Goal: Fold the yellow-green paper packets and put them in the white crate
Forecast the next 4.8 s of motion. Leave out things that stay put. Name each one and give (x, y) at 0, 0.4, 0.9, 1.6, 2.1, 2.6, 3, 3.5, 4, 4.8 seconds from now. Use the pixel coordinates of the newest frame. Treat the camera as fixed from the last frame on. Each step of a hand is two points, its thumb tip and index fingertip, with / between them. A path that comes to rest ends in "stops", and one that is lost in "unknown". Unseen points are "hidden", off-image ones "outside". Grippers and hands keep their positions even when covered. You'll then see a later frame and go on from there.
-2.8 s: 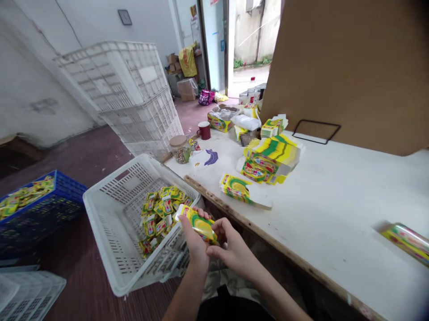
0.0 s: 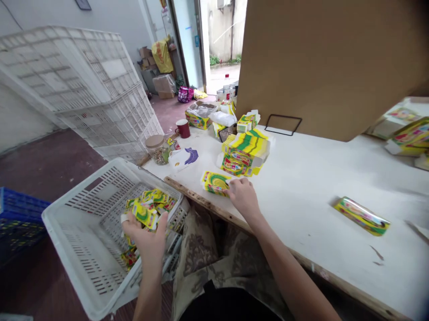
yellow-green paper packet: (219, 182) (214, 180) (187, 215) (204, 218) (202, 220) (202, 222) (198, 218) hidden hidden hidden
yellow-green paper packet: hidden hidden (220, 183) (220, 183) (220, 183) (220, 183) (220, 183) (218, 180) (175, 223) (200, 219)
left hand: (170, 211)/(134, 209) (194, 218)/(183, 204) (170, 216)/(184, 209) (211, 229)/(196, 205) (210, 233)/(201, 207) (205, 234)/(197, 214) (206, 228)/(194, 213) (185, 214)/(160, 203) (176, 213)/(182, 212) (208, 230)/(198, 207)
right hand: (227, 189)/(228, 185) (223, 195)/(225, 191) (196, 230)/(197, 219) (213, 216)/(211, 197) (207, 228)/(200, 202) (211, 231)/(203, 223) (203, 221)/(199, 196) (227, 188)/(228, 184) (188, 246)/(194, 225) (208, 220)/(213, 194)

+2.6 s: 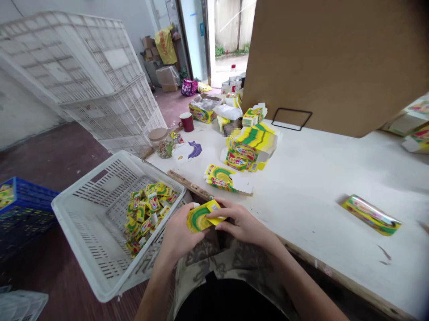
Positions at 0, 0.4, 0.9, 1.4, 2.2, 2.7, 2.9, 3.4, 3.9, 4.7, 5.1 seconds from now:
yellow-green paper packet: (225, 178) (225, 178) (221, 175) (178, 216) (203, 212) (209, 217) (209, 215) (212, 212) (149, 200) hidden hidden
yellow-green paper packet: hidden hidden hidden (223, 179) (223, 179) (223, 179) (223, 179) (223, 179) (223, 178) (194, 207) (204, 212)
left hand: (207, 227)/(199, 208) (208, 222)/(196, 207) (187, 207)/(163, 197) (179, 206)/(184, 206) (210, 224)/(201, 201) (215, 230)/(205, 206) (211, 226)/(202, 205) (214, 225)/(205, 203) (178, 208)/(150, 195) (189, 209)/(189, 205) (210, 231)/(196, 199)
right hand: (213, 225)/(205, 216) (205, 215)/(202, 190) (229, 183)/(231, 179) (191, 238)/(196, 219) (211, 214)/(216, 189) (211, 222)/(203, 200) (218, 216)/(207, 201) (213, 222)/(213, 195) (229, 184)/(231, 179) (205, 218)/(203, 214) (214, 218)/(202, 217)

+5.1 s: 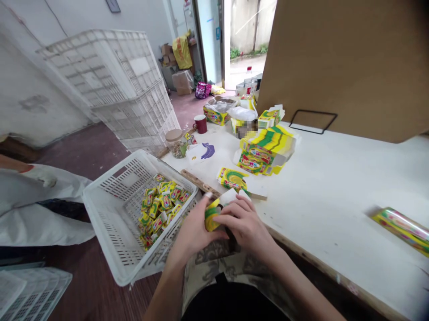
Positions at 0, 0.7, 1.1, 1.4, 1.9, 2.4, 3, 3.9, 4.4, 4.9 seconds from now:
yellow-green paper packet: (218, 210) (227, 219) (220, 216) (219, 219) (224, 220) (222, 216) (223, 219) hidden hidden hidden
yellow-green paper packet: (236, 180) (236, 180) (236, 180) (236, 180) (236, 180) (236, 180) (236, 180) (233, 177) (200, 212) (218, 216)
left hand: (222, 231)/(210, 198) (229, 232)/(221, 206) (223, 225)/(211, 202) (221, 231)/(212, 204) (226, 234)/(216, 203) (225, 228)/(213, 200) (224, 231)/(217, 202) (213, 221)/(204, 198) (191, 209)/(197, 206) (223, 236)/(211, 201)
right hand: (227, 218)/(215, 216) (229, 206)/(219, 195) (229, 216)/(216, 206) (225, 228)/(216, 216) (228, 236)/(219, 224) (227, 224)/(218, 206) (228, 228)/(222, 208) (236, 192)/(241, 188) (212, 226)/(213, 218) (228, 221)/(221, 219)

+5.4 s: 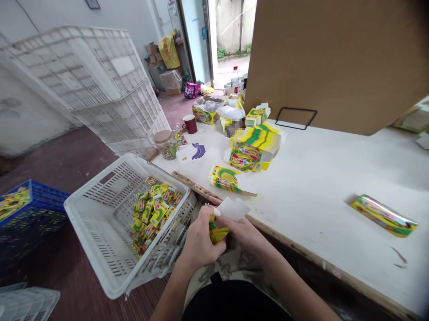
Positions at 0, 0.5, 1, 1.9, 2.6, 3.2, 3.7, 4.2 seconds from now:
yellow-green paper packet: (221, 223) (217, 213) (209, 213) hidden hidden hidden hidden hidden
yellow-green paper packet: (229, 179) (229, 179) (229, 179) (189, 214) (209, 212) (212, 218) (208, 217) (164, 198)
left hand: (223, 237)/(219, 213) (217, 228)/(208, 206) (214, 226)/(204, 207) (184, 210)/(193, 203) (207, 228)/(191, 195) (217, 230)/(210, 211) (211, 230)/(204, 210) (187, 206)/(154, 197)
right hand: (218, 214)/(211, 199) (223, 213)/(216, 192) (219, 219)/(213, 207) (202, 233)/(208, 221) (222, 213)/(213, 214) (212, 224)/(207, 200) (220, 224)/(211, 217) (232, 188)/(235, 179)

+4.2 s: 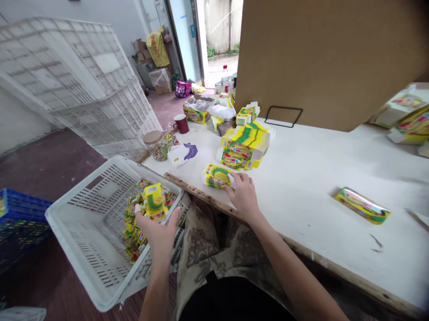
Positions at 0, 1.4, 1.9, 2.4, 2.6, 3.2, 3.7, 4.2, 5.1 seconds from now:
yellow-green paper packet: (219, 177) (199, 212) (209, 219) (205, 214) (202, 216) (210, 225) (178, 204) hidden hidden
yellow-green paper packet: hidden (221, 177) (221, 177) (221, 177) (221, 177) (221, 177) (221, 177) (212, 179) (202, 209)
left hand: (180, 208)/(145, 201) (207, 227)/(194, 202) (214, 229)/(204, 208) unknown
right hand: (225, 187)/(227, 178) (209, 219)/(200, 212) (209, 210)/(201, 198) (215, 215)/(200, 205) (211, 221)/(200, 208) (218, 231)/(210, 226) (214, 206)/(215, 186) (219, 196)/(223, 190) (216, 209)/(209, 211)

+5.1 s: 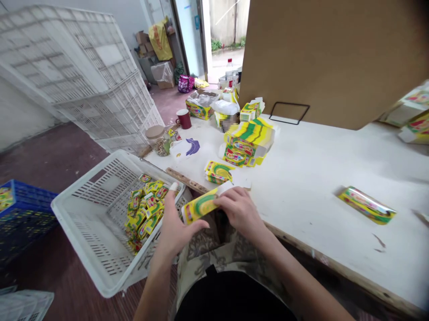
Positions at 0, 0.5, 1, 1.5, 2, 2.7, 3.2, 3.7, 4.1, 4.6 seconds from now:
yellow-green paper packet: (204, 204) (215, 216) (207, 208) (210, 208) (153, 194) hidden hidden hidden hidden hidden
yellow-green paper packet: (223, 172) (223, 172) (223, 172) (223, 172) (222, 173) (177, 210) (194, 217) (205, 205) (215, 213) (202, 214)
left hand: (204, 216)/(183, 188) (218, 223)/(208, 203) (210, 218)/(201, 199) (212, 219)/(202, 200) (179, 201)/(143, 193) (177, 198)/(184, 202) (188, 201)/(186, 204) (212, 221)/(200, 194) (224, 228)/(206, 199) (214, 222)/(207, 202)
right hand: (217, 205)/(211, 207) (212, 207)/(203, 195) (217, 210)/(207, 194) (215, 216)/(210, 196) (225, 182)/(229, 174) (191, 236)/(199, 217) (202, 219)/(205, 222) (213, 211)/(206, 200) (213, 205)/(206, 193) (209, 218)/(197, 204)

